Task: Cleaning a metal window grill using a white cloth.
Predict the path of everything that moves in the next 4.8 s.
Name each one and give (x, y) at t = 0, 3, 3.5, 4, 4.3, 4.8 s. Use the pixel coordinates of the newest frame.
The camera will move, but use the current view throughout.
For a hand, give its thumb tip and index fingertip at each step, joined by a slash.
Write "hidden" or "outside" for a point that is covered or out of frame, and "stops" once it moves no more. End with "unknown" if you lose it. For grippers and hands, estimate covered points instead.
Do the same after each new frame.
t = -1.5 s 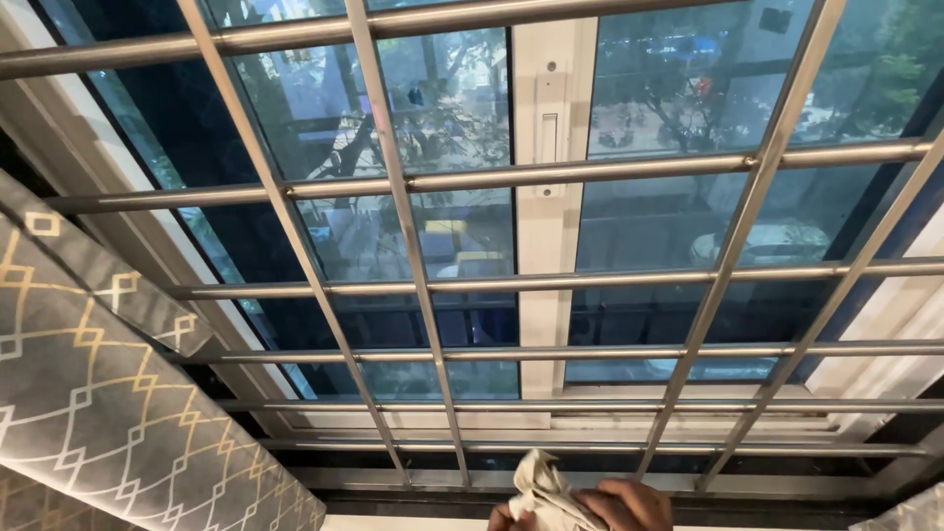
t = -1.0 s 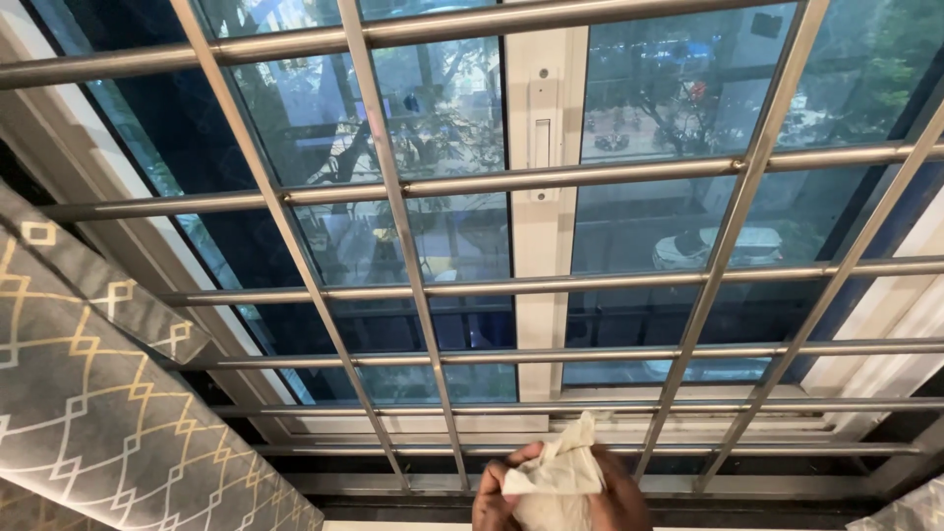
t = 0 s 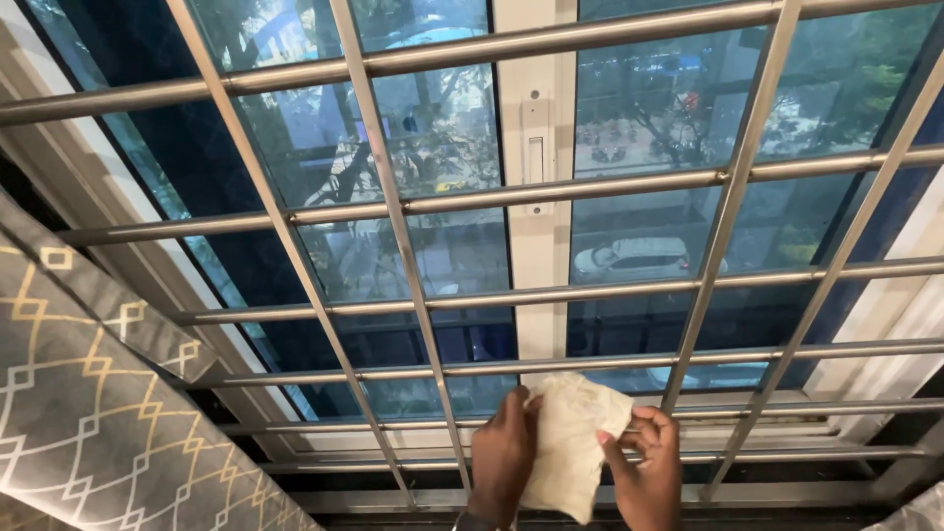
white cleaning cloth: (571, 440) hidden hidden (529, 429) (594, 438) (663, 390)

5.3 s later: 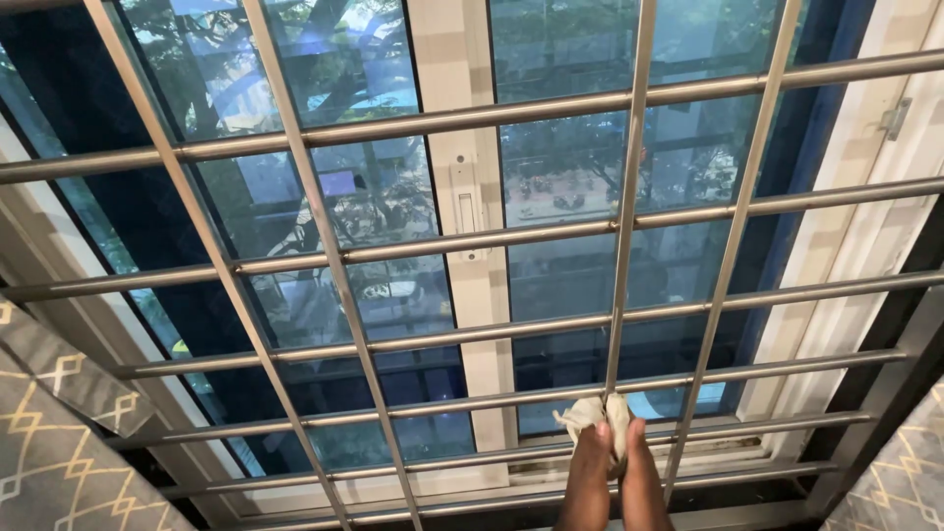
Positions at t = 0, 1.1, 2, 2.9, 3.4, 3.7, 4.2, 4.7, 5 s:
white cleaning cloth: (599, 422) (576, 455) (502, 395) (520, 414) (548, 420) (484, 425) (535, 417) (466, 432) (544, 419)
left hand: (600, 434)/(619, 431) (543, 448)/(538, 436) (494, 431)/(489, 389) (526, 466)/(529, 455) (484, 447)/(522, 406) (403, 470)/(431, 419) (450, 444)/(492, 399) (375, 482)/(426, 421) (460, 448)/(504, 407)
right hand: (634, 443)/(613, 422) (610, 447)/(626, 428) (503, 437)/(510, 386) (538, 459)/(546, 402) (565, 446)/(567, 410) (521, 460)/(536, 407) (560, 468)/(578, 408) (501, 480)/(510, 417) (570, 476)/(583, 413)

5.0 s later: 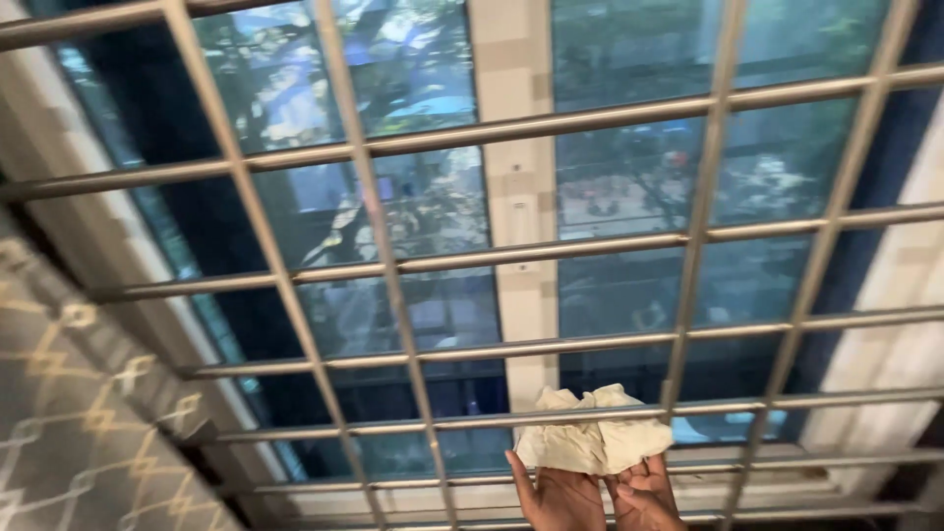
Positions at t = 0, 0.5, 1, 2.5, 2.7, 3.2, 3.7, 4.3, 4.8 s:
white cleaning cloth: (593, 434) (550, 454) (551, 459) (566, 339) (508, 345) (561, 344) (555, 347) (584, 377) (563, 378)
left hand: (507, 460)/(551, 419) (482, 474)/(508, 433) unknown
right hand: (621, 495)/(633, 429) (601, 484)/(608, 435) (607, 448)/(642, 424) (580, 356)/(582, 325) (530, 366)/(527, 329) (580, 365)/(580, 326) (581, 370)/(584, 330) (625, 413)/(619, 391) (636, 366)/(611, 338)

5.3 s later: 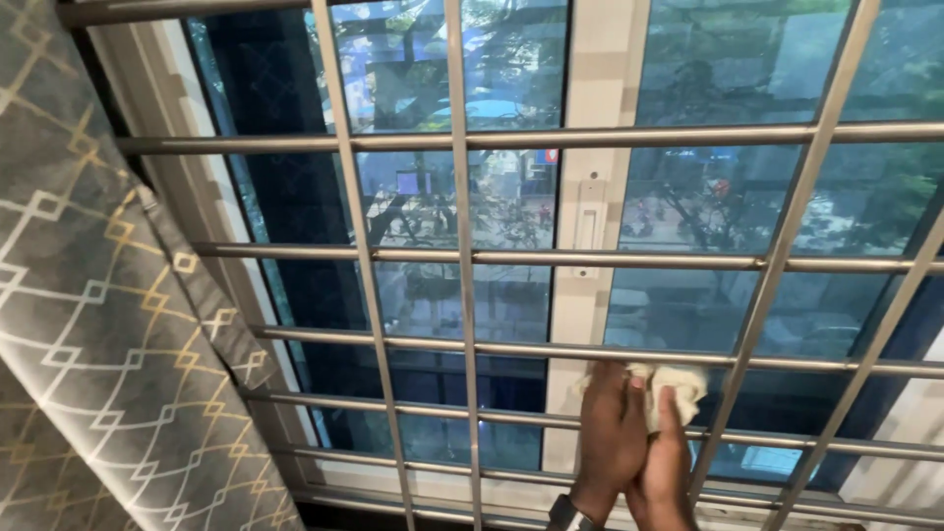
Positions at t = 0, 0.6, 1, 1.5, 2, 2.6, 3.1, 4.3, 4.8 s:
white cleaning cloth: (656, 391) (628, 404) (630, 400) (611, 387) (601, 364) (659, 374) (596, 397) (744, 408) (734, 404)
left hand: (636, 383)/(637, 368) (595, 428)/(607, 421) (597, 412)/(565, 390) (587, 386)/(604, 372) (567, 396)/(570, 349) (633, 403)/(654, 369) (569, 433)/(565, 392) (774, 472)/(719, 413) (733, 448)/(710, 399)
right hand: (673, 395)/(639, 377) (686, 389)/(645, 370) (675, 400)/(643, 381) (689, 405)/(656, 398) (640, 428)/(637, 412) (702, 451)/(696, 428) (609, 417)/(619, 395) (754, 465)/(767, 414) (712, 476)/(740, 404)

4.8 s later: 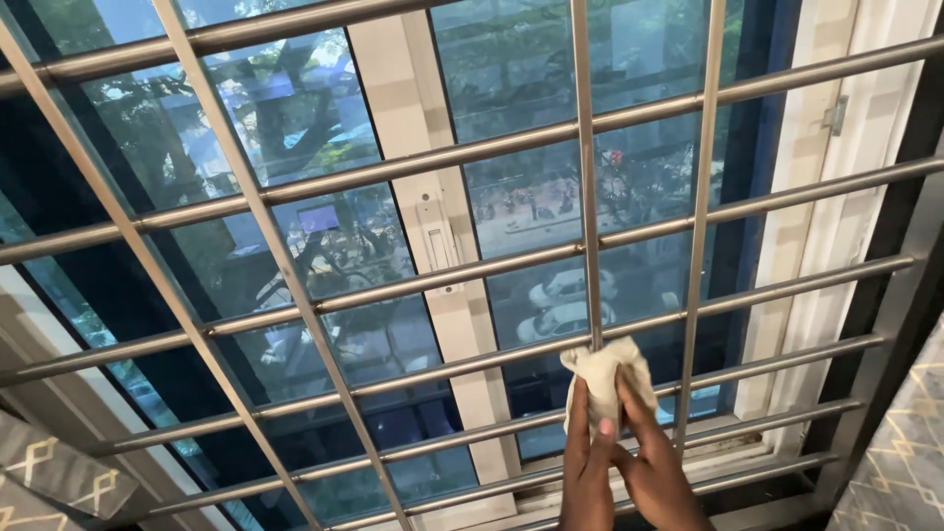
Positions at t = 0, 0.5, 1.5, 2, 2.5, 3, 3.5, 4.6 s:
white cleaning cloth: (606, 378) (605, 385) (603, 305) (603, 315) (580, 258) (483, 261) (497, 254) (472, 293)
left hand: (606, 422)/(586, 379) (599, 429)/(588, 387) (597, 344)/(582, 292) (601, 351)/(587, 300) (551, 299)/(542, 283) (469, 344)/(483, 299) (529, 294)/(526, 240) (439, 285)/(443, 261)
right hand: (606, 448)/(614, 375) (611, 452)/(620, 388) (609, 337)/(613, 288) (592, 339)/(599, 286) (566, 287)/(539, 256) (453, 298)/(441, 244) (500, 278)/(491, 245) (481, 302)/(453, 273)

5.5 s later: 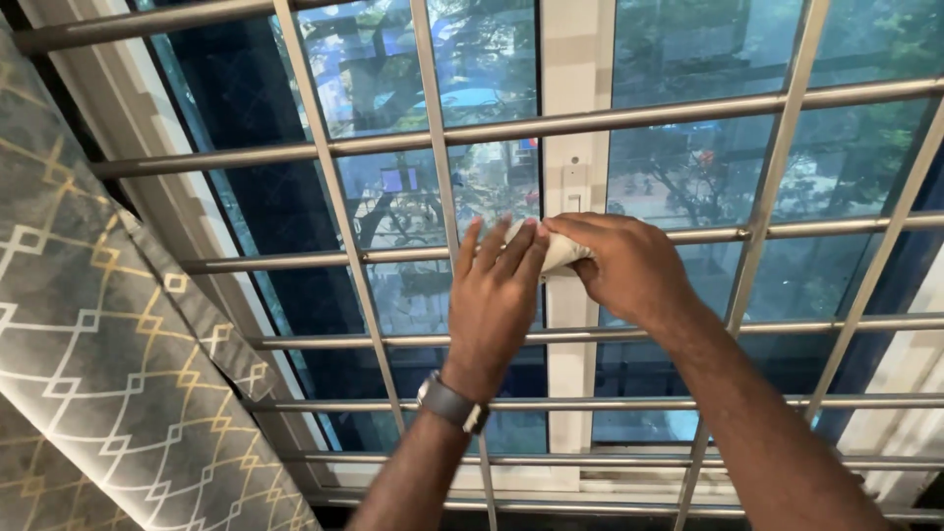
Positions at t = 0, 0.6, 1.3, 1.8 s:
white cleaning cloth: (555, 249) (585, 242) (689, 263) (604, 249)
left hand: (538, 252)/(549, 238) (529, 280)/(561, 255) (620, 296)/(632, 248) (577, 294)/(562, 252)
right hand: (574, 267)/(551, 226) (537, 264)/(577, 235) (697, 260)/(715, 255) (626, 293)/(645, 293)

